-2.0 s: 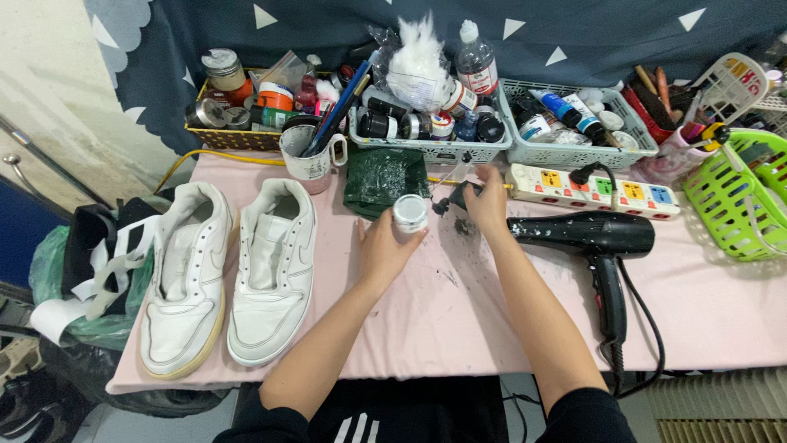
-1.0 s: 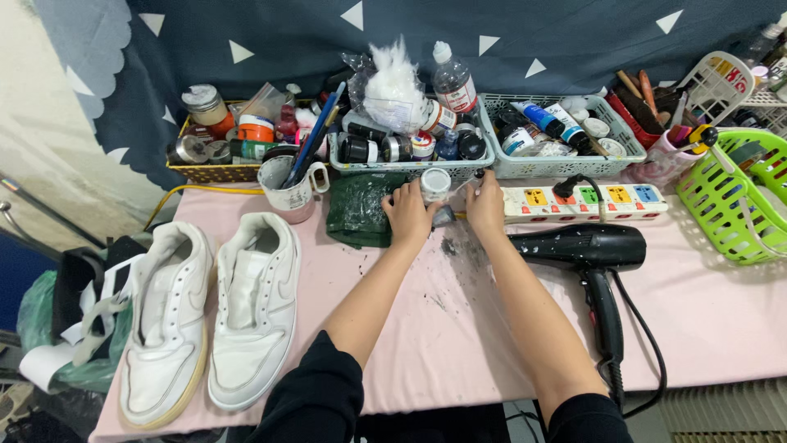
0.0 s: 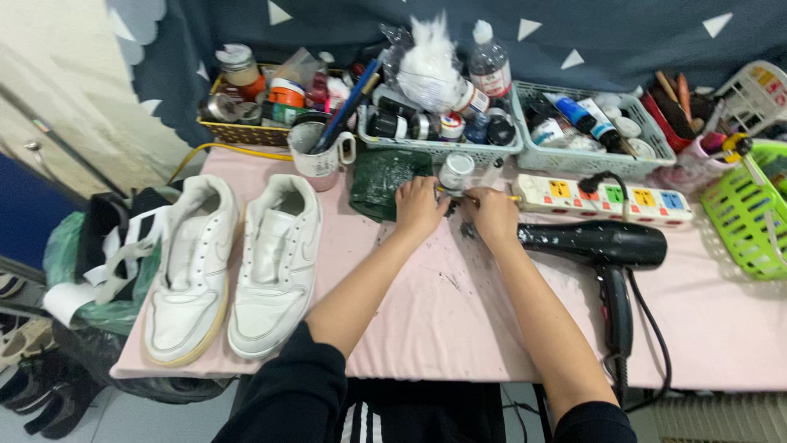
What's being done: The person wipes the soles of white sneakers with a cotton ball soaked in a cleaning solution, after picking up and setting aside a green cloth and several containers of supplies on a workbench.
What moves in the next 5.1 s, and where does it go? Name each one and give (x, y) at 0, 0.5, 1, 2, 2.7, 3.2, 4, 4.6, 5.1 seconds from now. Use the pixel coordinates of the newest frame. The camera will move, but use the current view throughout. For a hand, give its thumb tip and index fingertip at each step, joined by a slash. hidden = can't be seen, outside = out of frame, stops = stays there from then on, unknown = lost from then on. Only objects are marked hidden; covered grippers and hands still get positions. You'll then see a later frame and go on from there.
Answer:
dark green cloth: (382, 182) (389, 184) (391, 191) (410, 217) (400, 240) (398, 232) (422, 231) (429, 223) (440, 228)
small gray sandpaper piece: hidden (441, 197) (410, 190) hidden (482, 220) hidden hidden hidden hidden
left hand: (447, 201)/(435, 182) (390, 203)/(373, 176) (364, 177)/(347, 183) (375, 183)/(376, 172) (379, 202)/(386, 193) (389, 214)/(396, 200) (399, 207)/(396, 188) (376, 187)/(369, 197) (377, 180)/(375, 175)
right hand: (466, 202)/(466, 191) (449, 189)/(454, 194) (423, 187)/(419, 189) (479, 189)/(467, 188) (492, 220)/(498, 209) (440, 224)/(451, 229) (461, 192)/(457, 191) (488, 187)/(480, 193) (508, 185)/(502, 191)

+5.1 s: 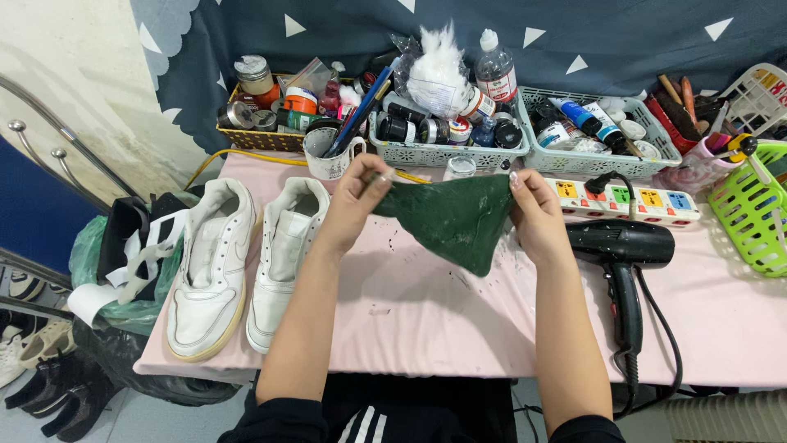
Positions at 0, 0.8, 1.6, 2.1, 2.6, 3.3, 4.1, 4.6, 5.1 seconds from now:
dark green cloth: (453, 219) (436, 209) (455, 185) (449, 192) (426, 192) (411, 220) (446, 249) (460, 269) (473, 263)
left hand: (392, 176)/(389, 171) (429, 128)/(435, 111) (365, 171)/(364, 155) (363, 142)/(360, 138) (407, 122)/(404, 114) (455, 149)/(458, 130) (437, 191)/(421, 178) (467, 219)/(472, 226) (448, 252)/(432, 234)
right hand: (518, 181)/(513, 187) (470, 222)/(452, 223) (527, 195)/(537, 180) (526, 194)/(544, 161) (488, 232)/(473, 211) (445, 250)/(438, 224) (470, 219)/(465, 206) (470, 221)/(469, 203) (491, 226)/(487, 218)

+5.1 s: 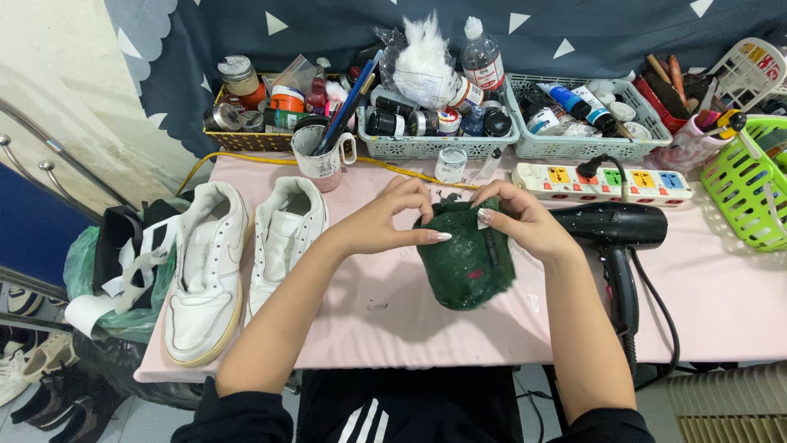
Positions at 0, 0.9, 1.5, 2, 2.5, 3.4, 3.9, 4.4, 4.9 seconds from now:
dark green cloth: (465, 255) (452, 243) (424, 249) (389, 184) (358, 186) (378, 189) stops
white sneaker with yellowed sole: (208, 272) (208, 272) (208, 272) (208, 272) (208, 272) (215, 258) (165, 225) (359, 212) (432, 236)
white sneaker with white sole: (287, 255) (287, 255) (287, 255) (287, 255) (287, 255) (295, 261) (270, 260) stops
left hand: (439, 244)/(423, 228) (433, 224)/(416, 194) (428, 232)/(415, 227) (336, 204)/(328, 187) (240, 226)/(232, 209) (176, 234)/(186, 236) (91, 220)/(121, 205) (307, 195)/(334, 192) (391, 218)/(415, 219)
right hand: (482, 217)/(477, 208) (494, 218)/(488, 210) (451, 239)/(447, 235) (411, 171)/(411, 170) (369, 198)/(380, 165) (328, 235)/(324, 196) (289, 229)/(293, 192) (395, 212)/(391, 178) (479, 232)/(462, 204)

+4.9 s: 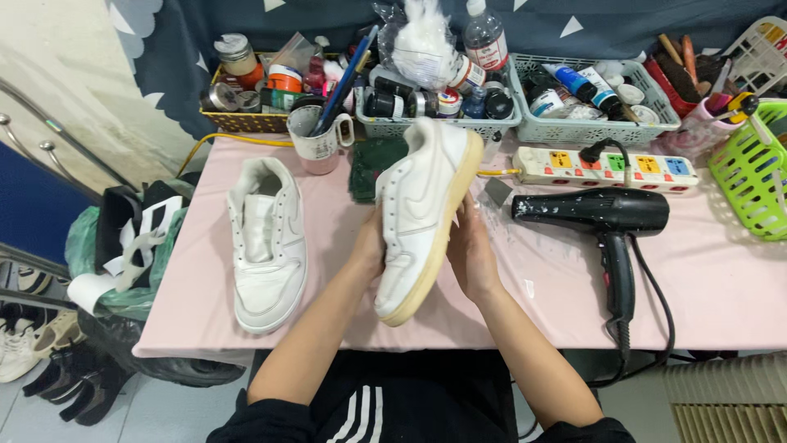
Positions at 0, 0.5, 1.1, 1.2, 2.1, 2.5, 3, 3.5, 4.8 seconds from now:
small gray sandpaper piece: (497, 191) (497, 191) (497, 191) (497, 191) (497, 191) (497, 191) (497, 191) (497, 191) (479, 189)
white sneaker with yellowed sole: (425, 215) (413, 215) (425, 220) (439, 226) (510, 189) (414, 240) (396, 223) stops
left hand: (384, 197)/(409, 198) (383, 210)/(406, 210) (388, 201)/(405, 202) (400, 210)/(418, 209) (385, 195)/(385, 183) (398, 202)/(390, 188) (379, 191)/(382, 181) (385, 198)/(389, 190) (381, 197)/(381, 191)
right hand: (471, 210)/(456, 182) (434, 225)/(453, 184) (424, 240)/(472, 197) (424, 246)/(463, 204) (500, 222)/(489, 205) (422, 265)/(431, 238) (491, 214)/(520, 190) (504, 182)/(511, 171) (474, 201)/(476, 190)

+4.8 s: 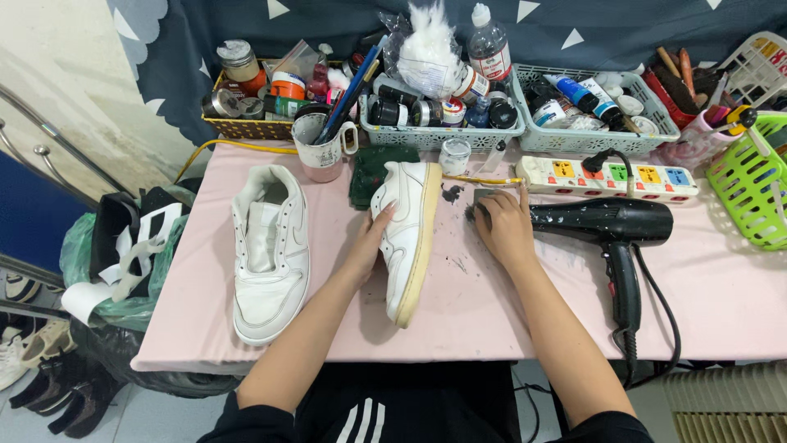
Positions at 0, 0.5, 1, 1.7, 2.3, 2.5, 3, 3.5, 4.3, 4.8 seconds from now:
white sneaker with yellowed sole: (407, 236) (405, 235) (420, 232) (471, 239) stops
plastic bag of cotton wool: (427, 55) (427, 55) (427, 55) (419, 52) (435, 97) (447, 115) (442, 145) (446, 145) (447, 157) (449, 165)
small white cotton ball: hidden hidden hidden hidden hidden hidden hidden hidden (491, 120) (492, 146)
left hand: (388, 207)/(386, 200) (383, 208)/(385, 206) (392, 205)/(364, 185) (436, 96)/(421, 88) (445, 120)/(400, 82) (454, 148)/(406, 95) (446, 156)/(435, 123) (450, 157)/(439, 125) (454, 161)/(445, 127) (457, 160)/(451, 131)
right hand: (479, 212)/(481, 201) (436, 236)/(441, 187) (454, 210)/(452, 178) (435, 74)/(443, 59) (465, 126)/(473, 100) (476, 124)/(486, 90) (475, 132)/(476, 128) (474, 130)/(476, 124) (503, 106)/(504, 100) (475, 142)/(470, 131)

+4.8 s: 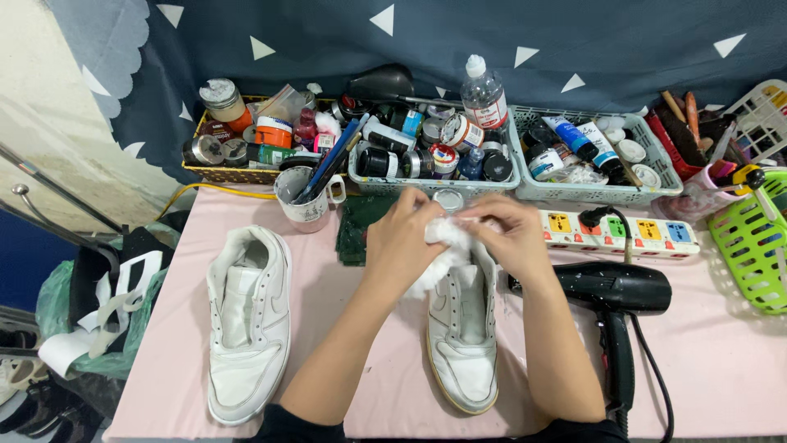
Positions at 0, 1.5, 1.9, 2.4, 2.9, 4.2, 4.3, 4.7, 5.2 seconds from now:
small clear bottle with black nozzle: hidden hidden hidden (503, 202) (521, 193) (456, 227) stops
plastic bag of cotton wool: (440, 246) (426, 100) stops
small white cotton ball: (487, 228) (510, 193) (465, 190) (423, 178) (440, 191) (403, 244) stops
left hand: (448, 245)/(442, 215) (487, 194)/(496, 196) (446, 188)/(463, 192) (419, 172)/(431, 171) (434, 183)/(447, 185) (397, 252)/(408, 242) stops
right hand: (469, 221)/(464, 210) (527, 177)/(538, 168) (460, 225)/(455, 200) (493, 203)/(513, 178) (496, 196)/(514, 182) (448, 219)/(450, 221) stops

